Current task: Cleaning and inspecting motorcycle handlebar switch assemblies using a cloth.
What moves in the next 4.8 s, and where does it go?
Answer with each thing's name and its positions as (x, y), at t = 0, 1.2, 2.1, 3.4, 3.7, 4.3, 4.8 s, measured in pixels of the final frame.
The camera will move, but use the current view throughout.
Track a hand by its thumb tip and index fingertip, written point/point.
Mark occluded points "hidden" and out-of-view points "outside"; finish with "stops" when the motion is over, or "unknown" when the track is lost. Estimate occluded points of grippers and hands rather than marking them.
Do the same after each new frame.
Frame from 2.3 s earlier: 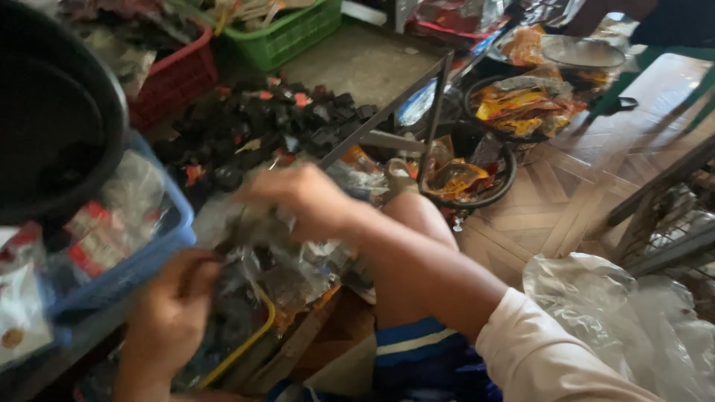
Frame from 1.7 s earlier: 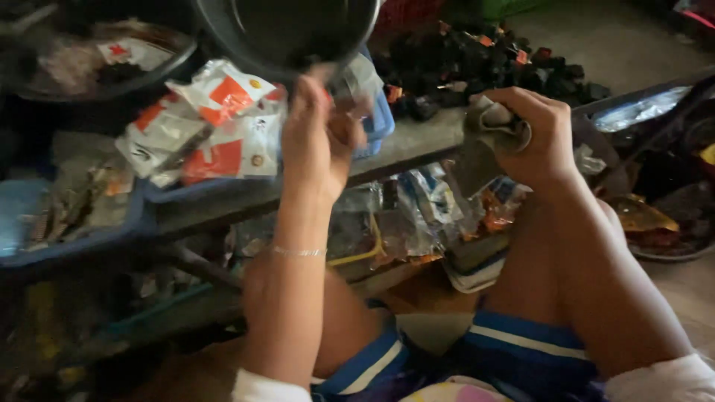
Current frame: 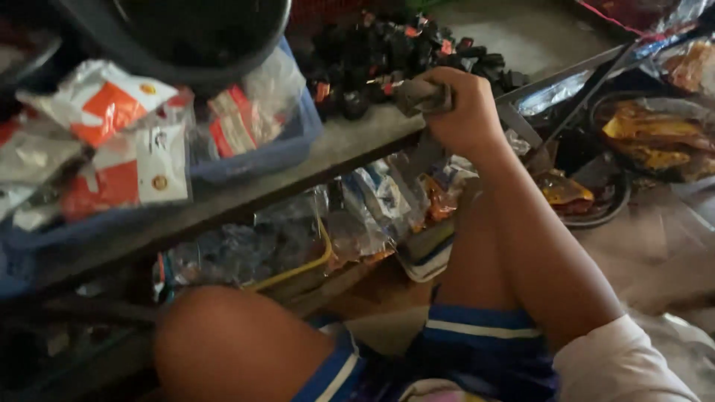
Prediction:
grey-green cloth: (425, 97) (353, 189) (385, 206) (393, 195) (393, 195) (390, 190) (399, 202)
red toggle switch: hidden (313, 213) (341, 190) (345, 178) (347, 176) (354, 177) (366, 177)
left hand: (375, 401)/(395, 321) (339, 219)/(308, 138) (324, 205)/(328, 181) (330, 199)/(324, 179) (333, 197)/(327, 181) (361, 194)/(352, 176) (362, 196)/(354, 180)
right hand: (426, 103)/(416, 81) (362, 205)/(352, 177) (383, 203)/(370, 174) (366, 197)/(358, 165) (367, 198)/(361, 176) (364, 191)/(359, 162) (367, 197)/(362, 166)

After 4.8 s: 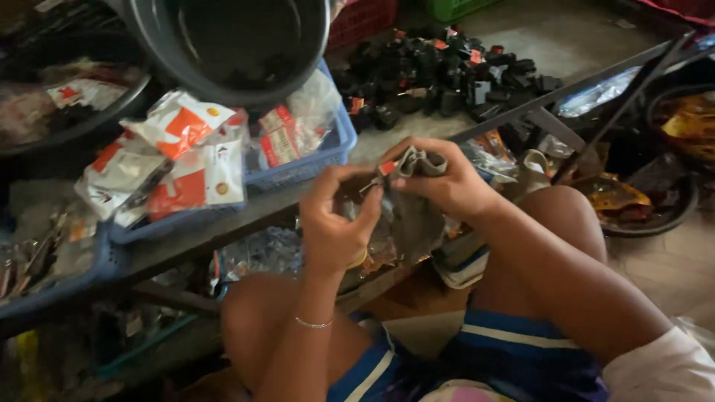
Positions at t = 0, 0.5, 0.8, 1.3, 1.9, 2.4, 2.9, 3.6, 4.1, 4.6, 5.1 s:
grey-green cloth: (417, 195) (417, 188) (416, 182) (415, 187) (415, 187) (410, 191) (409, 188) (412, 193) (426, 184) (421, 188) (389, 223)
red toggle switch: (384, 172) (384, 167) (383, 169) (384, 177) (379, 182) (377, 186) (373, 185) (381, 180) (369, 181) (360, 179) (360, 182)
left hand: (380, 189)/(372, 174) (374, 187)/(368, 174) (366, 197)/(360, 179) (365, 199)/(362, 186) (364, 203)/(355, 183) (358, 202)/(355, 190) (356, 202)/(355, 190) (366, 198)/(358, 189) (348, 186)/(346, 180) (341, 190)/(335, 172) (361, 190)/(362, 184)
right hand: (386, 191)/(382, 163) (384, 187)/(383, 167) (392, 186)/(385, 167) (395, 192)/(387, 175) (394, 192)/(387, 174) (396, 197)/(388, 181) (393, 198)/(389, 182) (396, 186)/(393, 173) (411, 160)/(397, 138) (402, 168)/(385, 139) (377, 197)/(390, 201)

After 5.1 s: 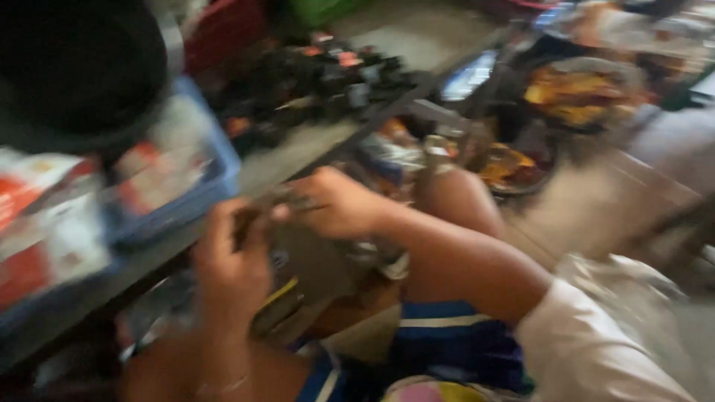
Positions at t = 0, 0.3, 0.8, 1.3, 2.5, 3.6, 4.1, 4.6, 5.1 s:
grey-green cloth: (302, 246) (347, 171) (359, 164) (308, 142) (333, 203) (336, 185) (338, 186) (333, 194) (333, 192)
red toggle switch: (257, 212) (292, 235) (142, 90) (128, 93) stops
black handlebar switch: (285, 135) (285, 135) (285, 135) (285, 135) (284, 193) (297, 206) (308, 223) (295, 225) (297, 231)
left hand: (267, 217)/(265, 211) (277, 248)/(283, 238) (240, 210)/(229, 177) (266, 217)/(270, 209) (256, 213)/(254, 170) (289, 235)/(263, 188) (288, 246)/(292, 223) (257, 220)/(283, 217) (264, 224)/(279, 204)
right hand: (283, 223)/(299, 223) (329, 152)/(325, 130) (350, 123)/(337, 103) (321, 144)/(280, 119) (346, 160)/(311, 152) (326, 136)/(314, 123) (326, 144)/(313, 129) (321, 149)/(308, 136) (324, 151)/(309, 139)

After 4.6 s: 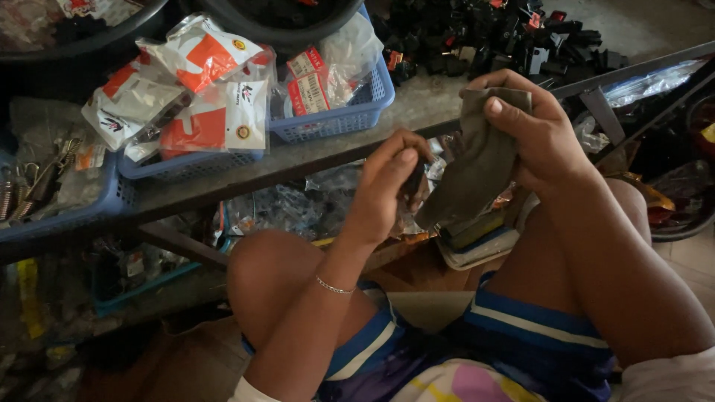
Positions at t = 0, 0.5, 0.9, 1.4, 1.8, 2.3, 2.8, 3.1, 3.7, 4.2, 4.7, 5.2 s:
grey-green cloth: (478, 156) (477, 155) (471, 162) (396, 160) (396, 170) (404, 169) (426, 186) (457, 149) (489, 136) (486, 137) (466, 126) (482, 128)
black handlebar switch: (413, 176) (411, 183) (419, 167) hidden hidden hidden hidden (359, 146) (386, 140) (394, 133) (365, 147) (408, 279)
left hand: (411, 154)/(430, 160) (411, 161)/(430, 147) (431, 177)/(433, 145) (383, 191)/(386, 145) (393, 192)/(387, 132) (393, 181)/(398, 121) (397, 159)/(403, 119) (357, 144)/(364, 125) (361, 124)/(383, 110) (401, 141)/(394, 95) (391, 161)/(384, 126) (408, 289)/(424, 281)
right hand: (490, 105)/(478, 88) (489, 109)/(477, 93) (487, 108)/(470, 92) (396, 220)/(381, 164) (432, 185)/(409, 146) (441, 194)/(430, 147) (441, 177)/(433, 129) (478, 159)/(479, 108) (496, 144)/(486, 109) (492, 142)/(483, 111) (485, 142)/(489, 100) (496, 142)/(499, 94)

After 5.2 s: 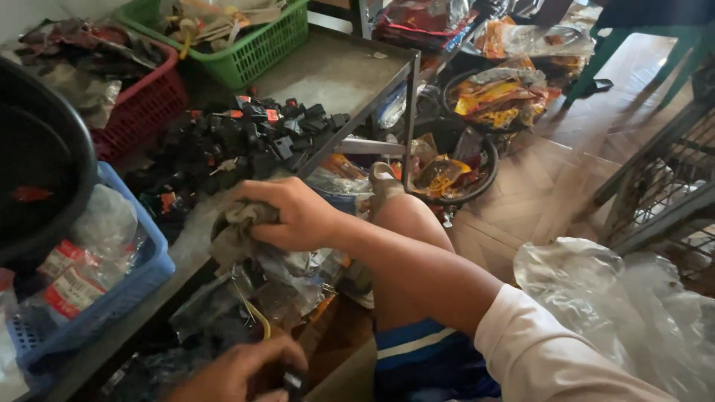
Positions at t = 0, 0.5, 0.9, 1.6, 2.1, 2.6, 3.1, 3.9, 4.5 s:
grey-green cloth: (239, 231) (243, 232) (242, 238) (247, 253) (237, 235) (193, 290) (213, 293) (223, 286) (202, 264)
black switch with round end: hidden hidden hidden hidden (156, 259) (213, 327) (222, 304) (221, 319) (218, 286)
left hand: (283, 397)/(298, 373) outside (158, 240)/(162, 206) (183, 217)/(182, 200) (191, 254)/(172, 227) (235, 320)/(229, 291) (225, 311)/(205, 287) (241, 304)/(215, 290) (233, 299)/(204, 270)
right hand: (260, 233)/(232, 201) (265, 236)/(239, 204) (265, 241)/(233, 208) (270, 253)/(238, 227) (258, 229)/(242, 212) (239, 275)/(199, 245) (246, 303)/(201, 275) (219, 294)/(230, 289) (216, 265)/(186, 249)

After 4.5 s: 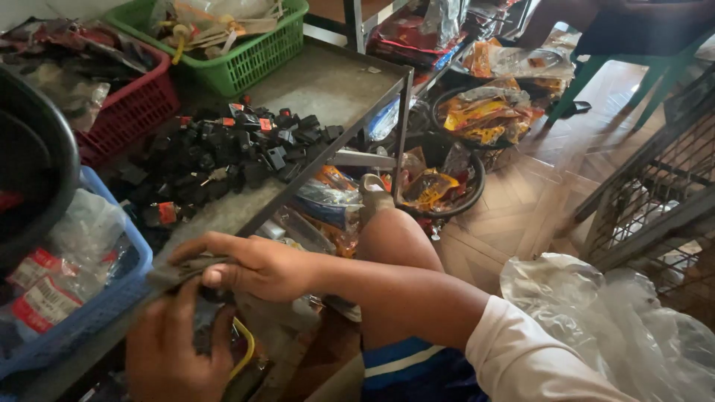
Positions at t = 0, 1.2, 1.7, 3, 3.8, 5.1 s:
grey-green cloth: (195, 274) (225, 276) (239, 220) (167, 277) (243, 279) (319, 207)
black switch with round end: (210, 296) hidden (190, 303) outside (137, 292) hidden
left hand: (225, 310)/(195, 279) (234, 289)/(206, 289) (214, 313)/(196, 274) outside (171, 279)/(146, 254) outside/(4, 254)
right hand: (211, 276)/(179, 257) (218, 294)/(191, 269) (276, 214)/(223, 147) (159, 232)/(86, 189) (204, 264)/(200, 244) (288, 180)/(281, 157)

